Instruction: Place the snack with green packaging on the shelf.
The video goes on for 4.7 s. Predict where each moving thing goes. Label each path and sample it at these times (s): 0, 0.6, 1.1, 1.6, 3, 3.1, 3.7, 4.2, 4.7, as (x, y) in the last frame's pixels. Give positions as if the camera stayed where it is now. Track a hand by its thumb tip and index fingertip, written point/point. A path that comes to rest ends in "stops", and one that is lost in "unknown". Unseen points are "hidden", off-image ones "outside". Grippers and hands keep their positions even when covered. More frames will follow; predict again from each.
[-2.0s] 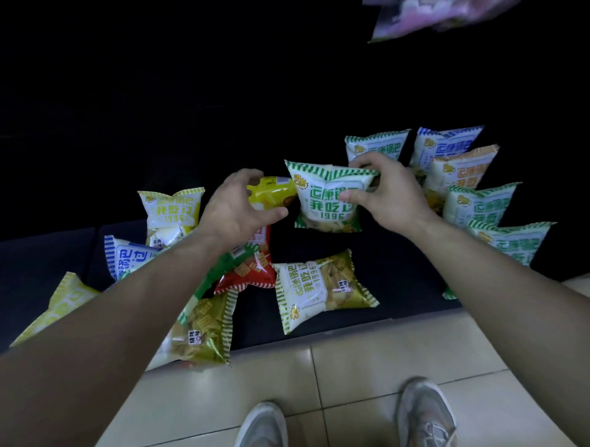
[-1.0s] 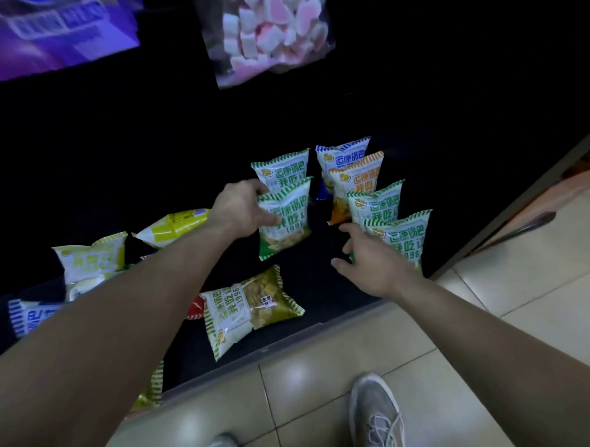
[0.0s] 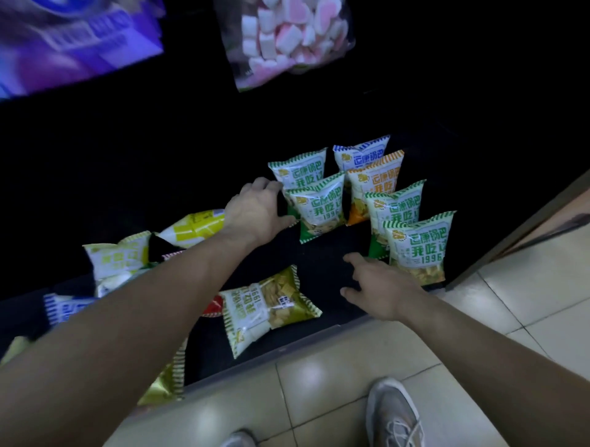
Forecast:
olive-gold and white snack bag: (267, 308) (267, 308) (265, 310) (262, 311) (301, 254) (312, 250) (349, 235) (334, 238) (334, 238)
left hand: (294, 217)/(277, 180) (224, 292)/(208, 262) (223, 293)/(211, 263) (222, 293)/(211, 262) (299, 266)/(285, 219) (313, 262)/(300, 215) (346, 236)/(336, 197) (308, 243)/(296, 195) (53, 345)/(27, 293)
right hand: (339, 286)/(343, 250) (284, 302)/(296, 274) (266, 313)/(267, 269) (265, 327)/(267, 284) (350, 289)/(353, 258) (362, 294)/(364, 263) (403, 296)/(403, 276) (359, 290)/(360, 270) (183, 282)/(197, 253)

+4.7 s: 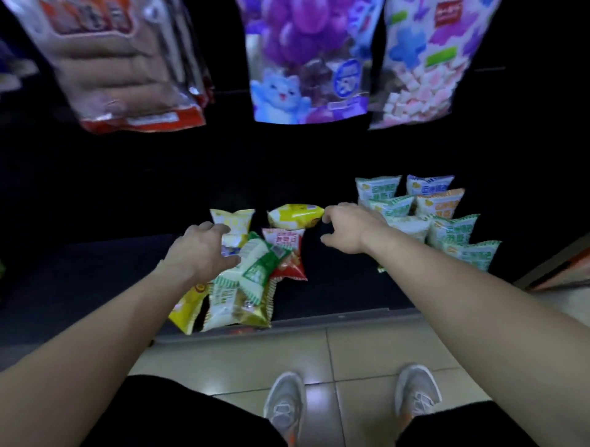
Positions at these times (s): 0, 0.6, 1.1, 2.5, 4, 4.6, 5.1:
green and white snack bag: (255, 265) (255, 265) (239, 264) (333, 263) (414, 273) stops
green and white snack bag: (472, 256) (472, 256) (472, 256) (472, 256) (472, 256) (472, 256) (462, 267)
left hand: (241, 255)/(225, 223) (211, 271)/(201, 239) (216, 270)/(201, 240) (315, 252)/(307, 209) (428, 275)/(413, 244) (423, 268)/(416, 238) (414, 268)/(411, 240)
right hand: (322, 236)/(326, 223) (244, 301)/(239, 256) (235, 295)/(235, 251) (349, 208)/(350, 214) (489, 288)/(491, 284) (482, 302)/(480, 271) (468, 300)/(467, 248)

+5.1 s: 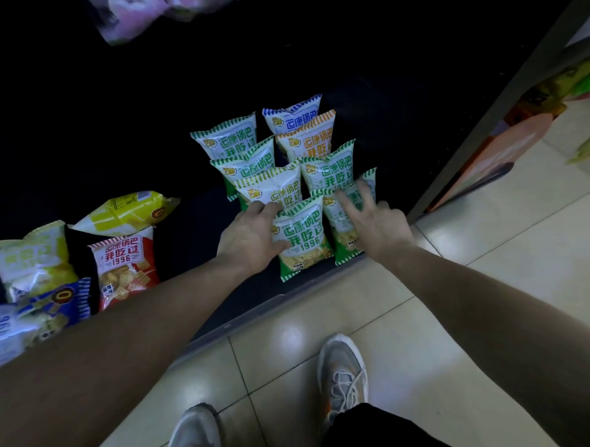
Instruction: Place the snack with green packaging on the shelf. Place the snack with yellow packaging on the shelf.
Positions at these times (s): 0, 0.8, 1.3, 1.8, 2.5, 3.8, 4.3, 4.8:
green and white snack bag: (301, 237) (300, 236) (300, 236) (292, 251) stops
olive-gold and white snack bag: (79, 374) (79, 374) (79, 374) (79, 374) (79, 374) outside (3, 257) (83, 285)
left hand: (289, 242)/(279, 204) (287, 238)/(279, 199) (286, 237)/(271, 187) (74, 308)/(22, 226) outside outside outside (78, 320)/(57, 211)
right hand: (365, 253)/(348, 191) (363, 248)/(349, 190) (344, 239)/(358, 185) (230, 225)/(239, 140) (49, 377)/(81, 314) (5, 356)/outside (26, 295)/(72, 178) (67, 322)/(93, 213)

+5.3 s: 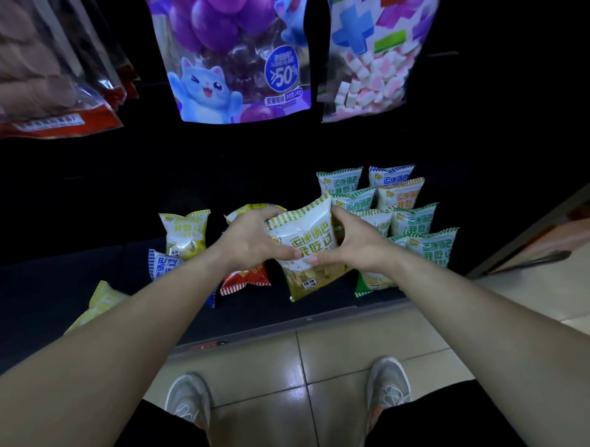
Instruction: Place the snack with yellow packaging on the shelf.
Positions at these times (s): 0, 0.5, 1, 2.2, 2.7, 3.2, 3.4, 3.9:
olive-gold and white snack bag: (307, 247) (303, 193) (295, 206) (294, 195) stops
yellow and white snack bag: (247, 212) (247, 212) (247, 212) (247, 212) (239, 218) (233, 203) (237, 205) (259, 242)
left hand: (301, 254)/(286, 212) (304, 198)/(281, 169) (294, 210)/(288, 182) (226, 230)/(215, 210) (198, 238)/(187, 219) (191, 232)/(178, 210) (197, 227)/(177, 195) (253, 267)/(238, 226)
right hand: (307, 257)/(313, 211) (354, 211)/(358, 204) (339, 204)/(339, 200) (283, 232)/(283, 217) (257, 229)/(251, 202) (248, 205)/(251, 183) (260, 208)/(261, 189) (298, 252)/(297, 223)

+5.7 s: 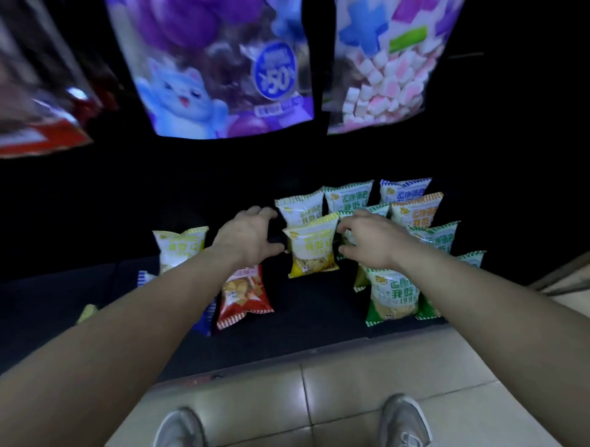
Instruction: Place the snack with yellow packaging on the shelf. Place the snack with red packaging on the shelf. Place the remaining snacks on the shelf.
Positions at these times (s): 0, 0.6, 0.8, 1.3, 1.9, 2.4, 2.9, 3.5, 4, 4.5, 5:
red and white snack bag: (242, 291) (242, 291) (239, 285) (237, 281) (268, 286) (298, 278) (333, 275) (336, 270) (331, 261) stops
left hand: (283, 246)/(273, 210) (145, 333)/(140, 291) (154, 316)/(148, 281) (167, 314)/(163, 277) (248, 313)/(244, 260) (295, 288)/(283, 248) (332, 281)/(321, 248) (335, 275)/(322, 244) (264, 282)/(250, 250) (94, 326)/(77, 297) (100, 325)/(88, 299)
right hand: (337, 245)/(337, 225) (231, 298)/(253, 284) (234, 286)/(257, 280) (232, 300)/(251, 270) (276, 327)/(279, 257) (361, 278)/(370, 234) (393, 255)/(398, 225) (395, 264)/(401, 236) (325, 270)/(328, 238) (189, 306)/(194, 279) (169, 321)/(185, 286)

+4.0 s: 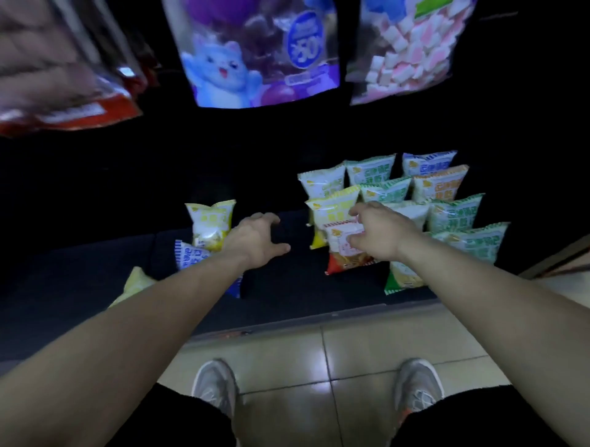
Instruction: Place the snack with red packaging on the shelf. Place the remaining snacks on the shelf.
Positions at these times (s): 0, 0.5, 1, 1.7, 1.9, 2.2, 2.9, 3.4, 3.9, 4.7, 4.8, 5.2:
blue and white snack bag: (197, 259) (197, 259) (203, 269) (196, 249) (221, 250) (268, 255) (348, 272) (363, 272) (362, 274) (378, 259) stops
left hand: (289, 246)/(276, 218) (144, 281)/(128, 257) (148, 281)/(136, 260) (165, 274)/(164, 239) (198, 274)/(203, 233) (256, 268)/(252, 224) (352, 277)/(338, 239) (364, 278)/(353, 244) (359, 275)/(347, 243) (153, 276)/(138, 251) (145, 273)/(129, 251) (160, 268)/(150, 249)
right hand: (347, 235)/(350, 207) (222, 268)/(226, 245) (204, 283)/(216, 253) (205, 280)/(210, 224) (225, 290)/(230, 222) (273, 289)/(279, 227) (414, 248)/(427, 217) (395, 251)/(403, 218) (400, 254)/(407, 220) (236, 266)/(239, 236) (221, 262)/(230, 238) (204, 234)/(226, 227)

